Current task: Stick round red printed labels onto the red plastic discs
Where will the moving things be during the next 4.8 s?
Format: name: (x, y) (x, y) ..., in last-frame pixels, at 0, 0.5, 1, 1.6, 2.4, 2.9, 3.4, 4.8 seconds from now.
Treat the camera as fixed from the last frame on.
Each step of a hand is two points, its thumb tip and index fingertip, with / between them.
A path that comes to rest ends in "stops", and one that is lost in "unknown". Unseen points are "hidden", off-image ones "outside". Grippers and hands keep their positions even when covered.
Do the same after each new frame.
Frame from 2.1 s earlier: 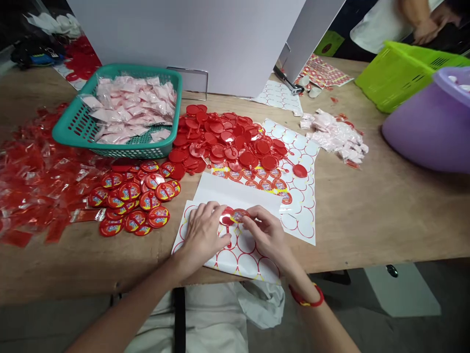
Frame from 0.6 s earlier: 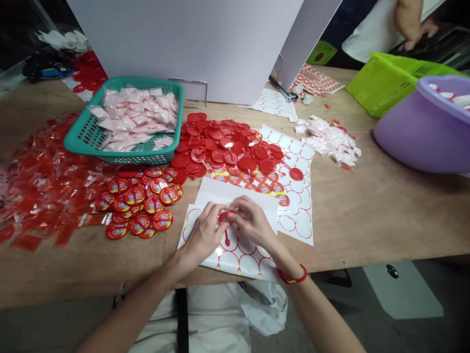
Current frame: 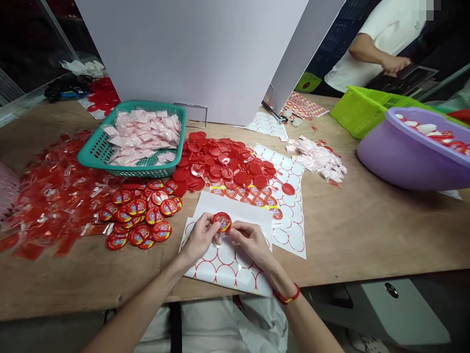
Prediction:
folded white sheet of round red labels: (229, 249) (229, 249) (229, 234) (251, 196) (244, 215) (246, 221) (245, 220) (245, 225)
red plastic disc: (222, 223) (162, 200) hidden hidden hidden hidden hidden hidden
round red printed label: (222, 223) (162, 200) hidden hidden hidden hidden hidden hidden
left hand: (222, 222)/(218, 224) (169, 205)/(169, 192) (205, 254)/(208, 251) (247, 262)/(244, 233) (214, 224)/(204, 210) (215, 230)/(205, 220) (218, 239)/(215, 226) (221, 225)/(227, 226)
right hand: (228, 228)/(226, 233) (230, 224)/(227, 227) (238, 273)/(234, 252) (235, 239)/(240, 220) (243, 245)/(235, 238) (235, 250)/(231, 246) (232, 251)/(231, 255) (246, 230)/(243, 231)

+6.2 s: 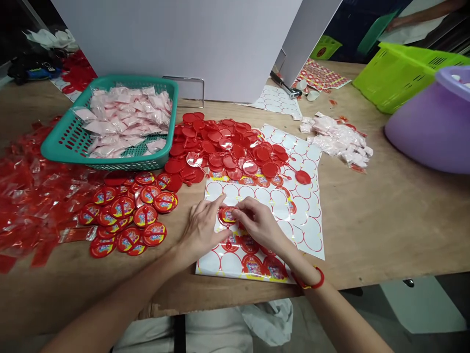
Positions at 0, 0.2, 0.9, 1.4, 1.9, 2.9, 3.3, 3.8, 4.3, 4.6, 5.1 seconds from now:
folded white sheet of round red labels: (248, 231) (248, 231) (248, 231) (248, 231) (248, 231) (252, 239) (250, 238) (251, 237) (243, 230) (236, 227) (251, 231)
left hand: (227, 228)/(227, 195) (226, 228)/(226, 196) (227, 228)/(226, 205) (233, 213)/(228, 201) (231, 229)/(231, 217) (212, 238)/(207, 216) (228, 253)/(221, 233) (227, 253)/(225, 242) (213, 240)/(203, 217) (203, 228)/(179, 199) (203, 252)/(186, 221)
right hand: (234, 210)/(234, 216) (233, 210)/(231, 216) (231, 214)/(229, 211) (243, 211)/(236, 222) (237, 226)/(238, 233) (261, 294)/(247, 289) (254, 299)/(244, 291) (235, 254)/(232, 244) (235, 248)/(237, 236) (285, 249)/(292, 228) (315, 256)/(319, 248)

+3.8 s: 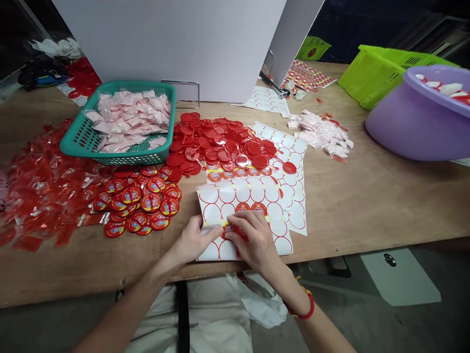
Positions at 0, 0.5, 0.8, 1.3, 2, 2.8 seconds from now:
folded white sheet of round red labels: (242, 218) (237, 213) (230, 212) (243, 213) (236, 226) (234, 229)
left hand: (222, 228)/(220, 221) (210, 220)/(202, 203) (201, 210)/(180, 188) (201, 226)/(187, 205) (197, 242)/(196, 220) (213, 271)/(221, 276)
right hand: (228, 228)/(226, 221) (228, 225)/(230, 216) (270, 224)/(278, 209) (292, 226)/(299, 222) (235, 269)/(232, 265) (232, 268)/(235, 276)

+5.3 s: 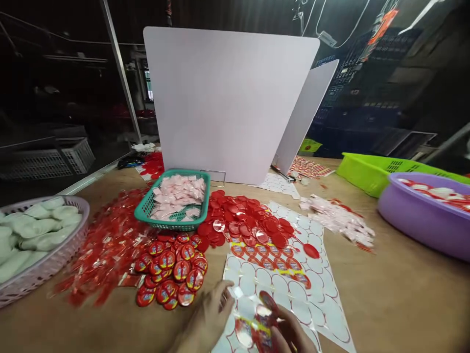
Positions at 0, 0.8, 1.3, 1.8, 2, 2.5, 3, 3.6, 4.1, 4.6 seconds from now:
red plastic disc: hidden (230, 212) (261, 286) (263, 282) (262, 283) (261, 283) (262, 282) (263, 277) (266, 279) (188, 242)
round red printed label: hidden (265, 296) (278, 296) (264, 281) (262, 283) (261, 283) (262, 282) (263, 277) (266, 279) (187, 242)
left hand: (230, 297)/(235, 286) (237, 217)/(236, 214) (259, 291)/(260, 280) (266, 299)/(260, 277) (266, 297)/(259, 275) (266, 296)/(259, 275) (263, 296)/(260, 274) (266, 276)/(260, 264) (268, 281)/(270, 273) (198, 246)/(200, 236)

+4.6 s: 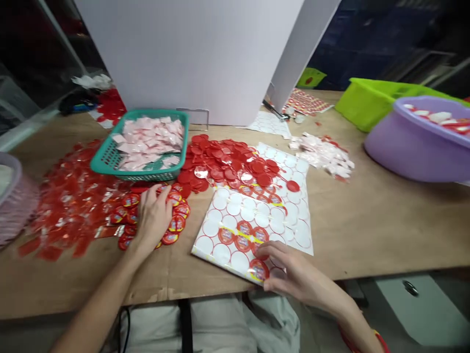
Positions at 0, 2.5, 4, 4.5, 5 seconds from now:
folded white sheet of round red labels: (241, 238) (241, 238) (246, 249) stops
round red printed label: (258, 270) (259, 249) (256, 228) (244, 227) (243, 227)
right hand: (261, 275)/(256, 256) (249, 240)/(247, 243) (254, 230)/(256, 212) (251, 219)/(249, 225) (248, 222)/(246, 225)

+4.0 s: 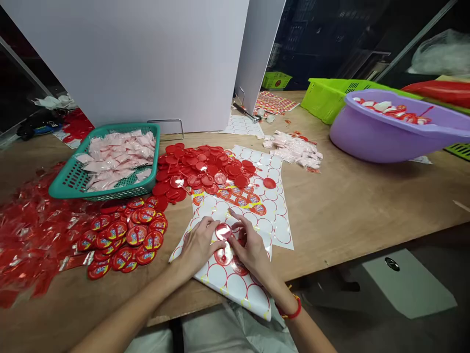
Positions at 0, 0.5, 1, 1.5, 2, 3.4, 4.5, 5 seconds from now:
folded white sheet of round red labels: (226, 255) (226, 255) (226, 255) (226, 255) (226, 255) (230, 253) (223, 254) (235, 239)
round red printed label: (237, 232) (225, 232) (224, 233) (224, 233) (215, 227) hidden hidden hidden
left hand: (222, 240)/(222, 226) (224, 243)/(222, 227) (223, 243)/(222, 226) (223, 244)/(221, 228) (221, 225)/(213, 220) (203, 227)/(200, 205) (195, 224)/(183, 207) (238, 234)/(236, 232)
right hand: (232, 236)/(233, 217) (229, 225)/(227, 231) (226, 228)/(226, 231) (226, 231)/(224, 218) (226, 230)/(222, 232) (257, 307)/(242, 298) (261, 248)/(270, 225) (286, 246)/(296, 225)

